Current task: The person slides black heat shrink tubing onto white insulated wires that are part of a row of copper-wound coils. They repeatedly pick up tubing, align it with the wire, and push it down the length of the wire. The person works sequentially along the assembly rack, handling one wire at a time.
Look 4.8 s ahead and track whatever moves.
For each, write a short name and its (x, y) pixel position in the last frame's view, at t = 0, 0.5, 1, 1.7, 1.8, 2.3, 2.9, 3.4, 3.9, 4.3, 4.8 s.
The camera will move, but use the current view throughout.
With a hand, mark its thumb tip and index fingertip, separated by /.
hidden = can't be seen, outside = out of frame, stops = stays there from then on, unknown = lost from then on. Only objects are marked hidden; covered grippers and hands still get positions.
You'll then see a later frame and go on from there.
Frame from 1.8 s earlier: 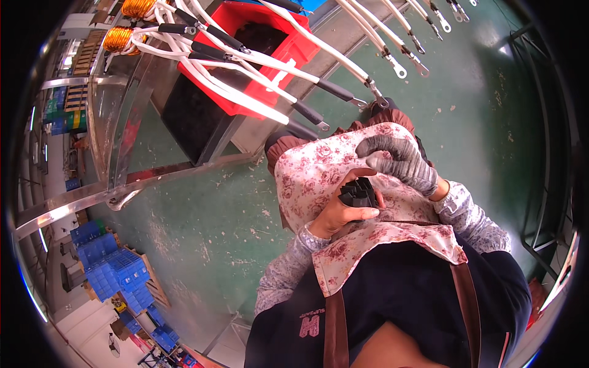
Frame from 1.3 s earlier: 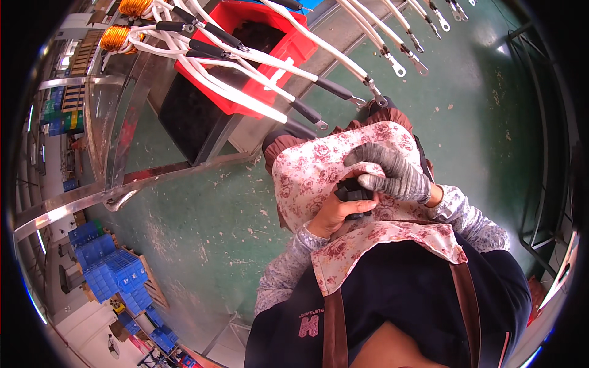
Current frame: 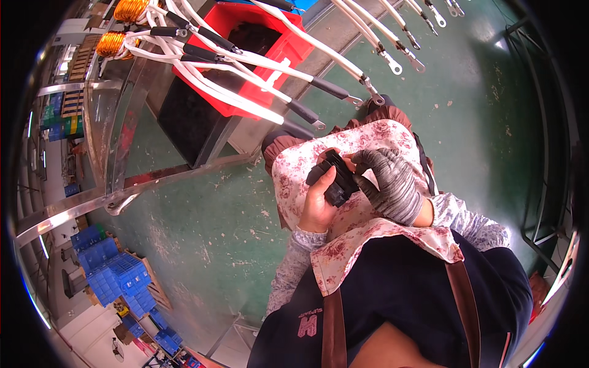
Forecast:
bunch of black heat shrink tubes: (333, 178) (334, 178) (316, 180) (356, 198) (359, 195) (357, 192) (352, 199) (343, 165) (347, 127) (303, 91) (306, 81)
black heat shrink tube: hidden hidden (370, 168) hidden hidden hidden hidden hidden hidden hidden (386, 125)
left hand: (330, 167)/(337, 151) (340, 166)/(338, 149) (327, 173)/(322, 153) (372, 214)/(376, 187) (372, 214)/(373, 175) (374, 213)/(378, 183) (375, 214)/(378, 184) (358, 174)/(354, 155) (381, 130)/(374, 115) (319, 84)/(319, 78) (319, 66)/(329, 63)
right hand: (360, 179)/(356, 157) (361, 179)/(359, 157) (387, 153)/(381, 142) (355, 208)/(340, 193) (357, 206)/(346, 191) (353, 198)/(342, 189) (363, 197)/(347, 184) (364, 165)/(363, 150) (392, 117)/(374, 116) (390, 129)/(380, 119) (396, 125)/(379, 136)

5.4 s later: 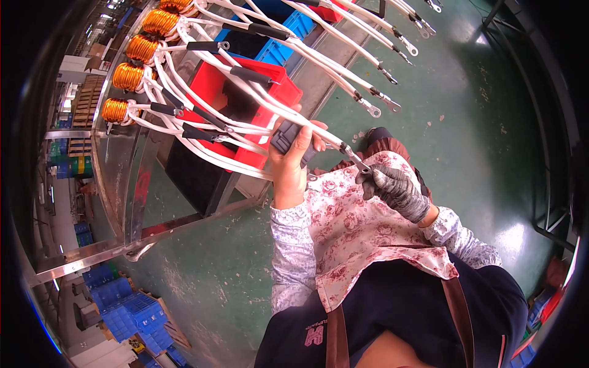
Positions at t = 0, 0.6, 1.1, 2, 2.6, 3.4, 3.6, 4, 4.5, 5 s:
bunch of black heat shrink tubes: (290, 141) (288, 142) (288, 144) (286, 145) (286, 143) (285, 143) (286, 144) (283, 146) (288, 143) (321, 158)
black heat shrink tube: (370, 174) (357, 165) (346, 157) (340, 155) (341, 154) (336, 152) (345, 166) (334, 154) (338, 145) (346, 139)
white coil wire with ring terminal: (299, 120) (297, 121) (293, 123) (290, 125) (291, 122) (288, 123) (289, 125) (284, 125) (288, 118) (286, 104)
left hand: (306, 126)/(300, 107) (306, 128)/(303, 119) (305, 129)/(303, 122) (303, 132)/(302, 128) (304, 130)/(303, 126) (302, 130)/(302, 127) (303, 132)/(303, 129) (300, 131)/(305, 130) (310, 134)/(301, 126) (354, 164)/(330, 133)
right hand: (379, 172)/(359, 180) (364, 154)/(348, 176) (345, 151)/(337, 164) (348, 143)/(353, 168) (346, 141)/(353, 169) (343, 135)/(347, 165) (354, 146)/(358, 180) (340, 143)/(348, 172) (347, 131)/(342, 156) (337, 177)/(343, 146)

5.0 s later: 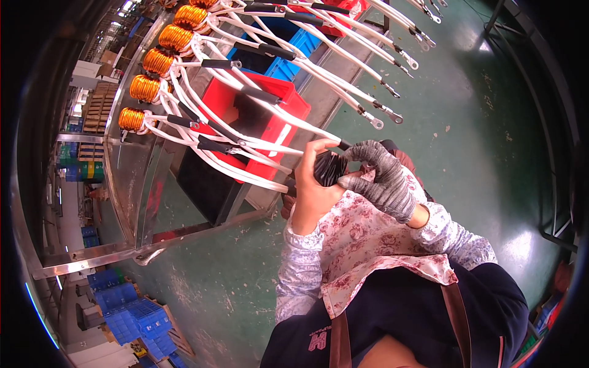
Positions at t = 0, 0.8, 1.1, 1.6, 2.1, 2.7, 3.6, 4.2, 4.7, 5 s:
bunch of black heat shrink tubes: (329, 168) (343, 154) (328, 127) (325, 130) (321, 132) (320, 133) (311, 149) (359, 149) (338, 120) (323, 132)
black heat shrink tube: hidden (384, 150) (385, 152) (393, 145) (361, 126) (363, 130) (349, 127) (360, 116) stops
white coil wire with ring terminal: (329, 86) (329, 86) (329, 86) (327, 88) (316, 87) (317, 85) (312, 87) (320, 83) stops
white coil wire with ring terminal: (342, 84) (342, 84) (342, 84) (342, 84) (342, 84) (342, 84) (342, 84) (342, 84) (347, 85) (333, 97)
left hand: (360, 174)/(337, 145) (365, 155)/(356, 136) (345, 123)/(338, 109) (345, 131)/(341, 102) (338, 131)/(337, 107) (340, 133)/(336, 109) (319, 139)/(323, 128) (369, 141)/(367, 131) (349, 109)/(351, 95) (334, 119)/(334, 104)
right hand: (343, 186)/(349, 157) (395, 137)/(392, 133) (398, 143)/(385, 146) (390, 151)/(390, 137) (361, 125)/(354, 135) (363, 112)/(357, 140) (362, 127)/(343, 143) (370, 158)/(370, 142) (410, 141)/(387, 144) (399, 149)/(381, 154)

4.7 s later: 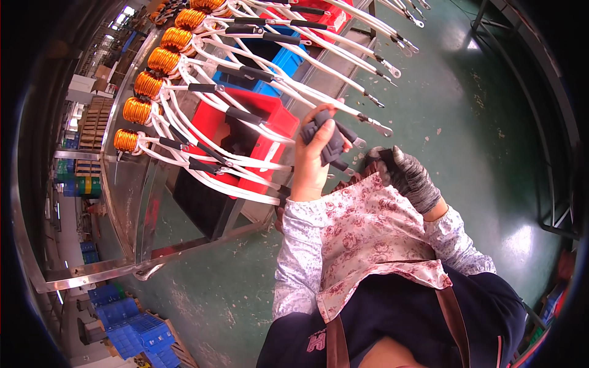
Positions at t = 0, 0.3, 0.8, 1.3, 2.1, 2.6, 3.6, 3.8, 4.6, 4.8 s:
bunch of black heat shrink tubes: (322, 135) (308, 147) (303, 154) (305, 155) (292, 147) (296, 148) (299, 148) (300, 149) (298, 157) (289, 184)
black heat shrink tube: (387, 160) (380, 157) (362, 166) (346, 155) (340, 154) (342, 163) (337, 160) (341, 157) (338, 148) (340, 144)
white coil wire with ring terminal: (329, 100) (315, 113) (307, 119) (310, 117) (302, 118) (305, 117) (306, 117) (306, 117) (301, 112) (300, 112)
left hand: (331, 123)/(333, 110) (318, 135)/(318, 119) (314, 143)/(313, 127) (315, 145)/(316, 131) (300, 131)/(306, 122) (304, 133)/(309, 120) (309, 133)/(310, 117) (308, 133)/(309, 119) (308, 143)/(305, 128) (300, 169)/(293, 152)
right hand: (395, 149)/(373, 154) (384, 158)/(368, 164) (366, 156)/(350, 164) (348, 141)/(351, 165) (336, 159)/(336, 160) (343, 144)/(330, 171) (340, 152)/(335, 167) (342, 143)/(333, 165) (350, 135)/(339, 156) (362, 140)/(337, 167)

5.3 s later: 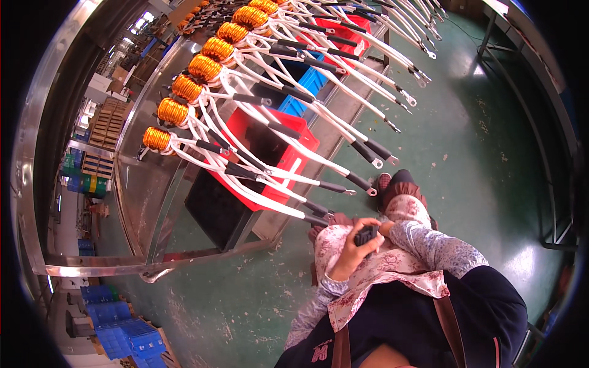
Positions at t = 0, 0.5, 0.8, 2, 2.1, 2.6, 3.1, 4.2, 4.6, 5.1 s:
bunch of black heat shrink tubes: (365, 236) (368, 228) (376, 218) (414, 156) (408, 153) (339, 134) (359, 120) (367, 112) (368, 110) (369, 107)
black heat shrink tube: hidden hidden hidden (414, 125) (414, 118) (405, 141) (416, 134) (403, 99) (404, 97) (398, 101)
white coil wire with ring terminal: (357, 98) (357, 98) (357, 98) (357, 98) (357, 98) (340, 110) (361, 95) (365, 86) (365, 84) (367, 79)
left hand: (380, 239)/(377, 225) (381, 235)/(379, 220) (386, 222)/(385, 209) (423, 150)/(403, 137) (417, 144)/(397, 133) (345, 118)/(332, 119) (357, 103)/(352, 102) (365, 97)/(358, 95) (367, 95)/(361, 95) (369, 92)/(363, 93)
right hand: (375, 239)/(373, 230) (373, 255)/(372, 250) (375, 250)/(374, 247) (413, 130)/(404, 135) (415, 122)/(405, 127) (409, 143)/(398, 146) (424, 141)/(406, 142) (399, 94)/(402, 116) (400, 97)/(394, 116) (396, 105)/(390, 118)

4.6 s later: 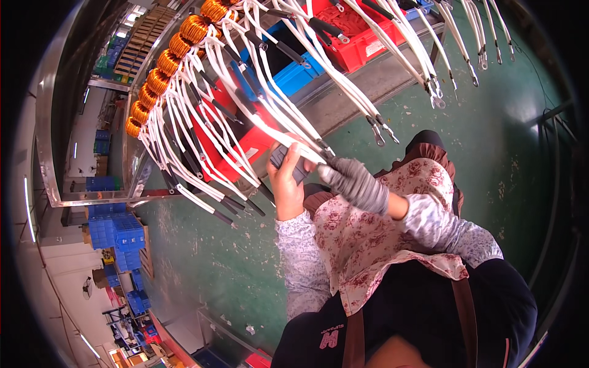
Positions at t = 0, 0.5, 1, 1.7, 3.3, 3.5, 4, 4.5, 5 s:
bunch of black heat shrink tubes: (288, 161) (289, 158) (289, 161) (288, 161) (309, 181) (323, 180) (297, 160) (287, 159) (289, 155)
black heat shrink tube: (331, 166) (331, 161) (335, 164) (325, 162) (304, 158) stops
black heat shrink tube: hidden hidden hidden hidden hidden hidden (362, 178) (351, 189) (343, 161)
white coil wire with ring terminal: (283, 139) (286, 135) (285, 137) (283, 137) (271, 136) (271, 136) (271, 136) (271, 136) hidden
white coil wire with ring terminal: (294, 127) (294, 127) (294, 127) (294, 127) (294, 127) (294, 127) (294, 127) (292, 140) (289, 134)
left hand: (294, 144)/(296, 137) (296, 142)/(299, 136) (295, 143)/(298, 137) (295, 143)/(298, 136) (323, 174)/(296, 151) (339, 178)/(319, 152) (309, 151)/(297, 138) (295, 146)/(291, 133) (284, 137)/(293, 125)
right hand: (325, 164)/(320, 175) (325, 165)/(324, 169) (329, 169)/(331, 173) (327, 155)/(322, 173) (336, 169)/(339, 163) (345, 169)/(347, 154) (363, 171)/(352, 172) (352, 195)/(347, 182) (344, 163)/(339, 154)

